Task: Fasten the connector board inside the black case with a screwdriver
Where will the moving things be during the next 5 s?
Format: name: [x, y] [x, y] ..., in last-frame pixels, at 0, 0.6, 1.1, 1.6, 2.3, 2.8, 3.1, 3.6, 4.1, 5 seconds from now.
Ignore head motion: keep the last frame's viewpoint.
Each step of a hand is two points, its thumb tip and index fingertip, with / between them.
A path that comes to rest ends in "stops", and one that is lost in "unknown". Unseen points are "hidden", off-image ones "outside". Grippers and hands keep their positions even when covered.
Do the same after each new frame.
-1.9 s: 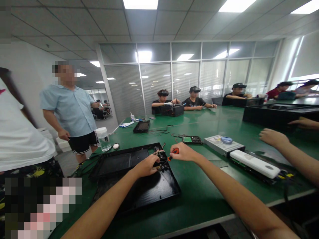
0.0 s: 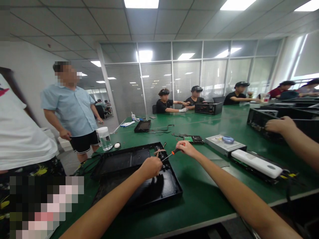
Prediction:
orange-handled screwdriver: [173, 153] [179, 149] [176, 155] [176, 155] [169, 154] [170, 155] [179, 155] [189, 144] [181, 203] hidden
black case panel with connector board: [140, 189] [140, 189] [140, 189] [140, 189] [140, 189] [140, 189] [140, 189] [140, 189] [137, 194] [139, 156]
black case panel with ribbon cables: [129, 160] [129, 160] [129, 160] [129, 160] [129, 160] [129, 160] [129, 160] [129, 160] [130, 161] [135, 179]
left hand: [160, 168]/[160, 170] [167, 168]/[168, 169] [167, 168]/[168, 165] [167, 168]/[168, 166] [167, 168]/[169, 166] [167, 168]/[169, 166] [167, 168]/[169, 165] [170, 177]/[171, 179] [141, 164]/[140, 160] [144, 196]/[147, 195]
right hand: [177, 147]/[177, 150] [183, 143]/[183, 145] [178, 150]/[179, 152] [178, 151]/[179, 152] [165, 147]/[168, 146] [168, 147]/[172, 147] [184, 141]/[183, 148] [182, 146]/[184, 146] [188, 204]/[184, 203] [172, 160]/[168, 155]

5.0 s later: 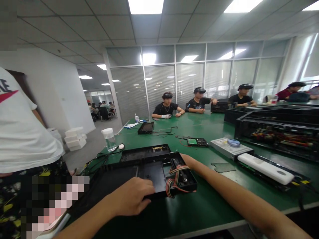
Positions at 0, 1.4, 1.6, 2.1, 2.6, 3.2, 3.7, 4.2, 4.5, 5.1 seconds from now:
orange-handled screwdriver: hidden [174, 161] [174, 162] [178, 156] [178, 147] [179, 159] [172, 158] stops
black case panel with ribbon cables: [140, 182] [137, 197] stops
left hand: [150, 201]/[153, 200] [152, 170]/[154, 170] [160, 166]/[161, 166] [169, 170]/[170, 171] stops
right hand: [177, 164]/[173, 158] [176, 167]/[178, 169] [176, 168]/[180, 171] [180, 159]/[181, 161] [186, 149]/[184, 147] [183, 148]/[183, 149] [171, 155]/[174, 152] [165, 150]/[171, 147] stops

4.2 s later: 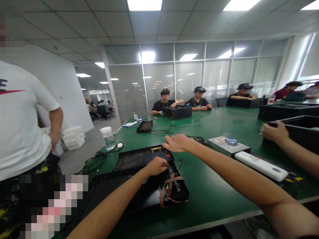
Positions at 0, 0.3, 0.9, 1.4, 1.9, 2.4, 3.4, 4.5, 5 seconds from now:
orange-handled screwdriver: [168, 154] [168, 155] [168, 154] [188, 135] [173, 183] [189, 214] hidden [171, 166] [177, 155]
black case panel with connector board: [144, 157] [144, 157] [144, 157] [144, 157] [144, 157] [146, 156] [136, 161] [141, 189] [141, 189]
black case panel with ribbon cables: [136, 192] [136, 192] [136, 192] [136, 192] [136, 192] [135, 191] hidden [132, 160] [132, 160]
left hand: [166, 169]/[168, 169] [166, 169]/[168, 169] [166, 168]/[167, 169] [163, 167]/[164, 167] [153, 161]/[149, 164] [147, 165]/[145, 167] [134, 178]/[137, 173] [143, 170]/[144, 166] [160, 171]/[159, 174]
right hand: [163, 146]/[169, 144] [162, 148]/[167, 146] [163, 146]/[169, 146] [190, 139]/[187, 140] [176, 184]/[176, 182] [188, 204]/[180, 195] [171, 162]/[165, 158] [170, 169]/[176, 172] [175, 159]/[180, 163]

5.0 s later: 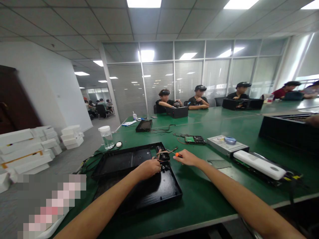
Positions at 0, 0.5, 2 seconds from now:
left hand: [159, 171]/[158, 174] [168, 167]/[170, 166] [167, 170]/[169, 165]
right hand: [174, 158]/[180, 163] [176, 157]/[181, 161] [180, 144]/[181, 148]

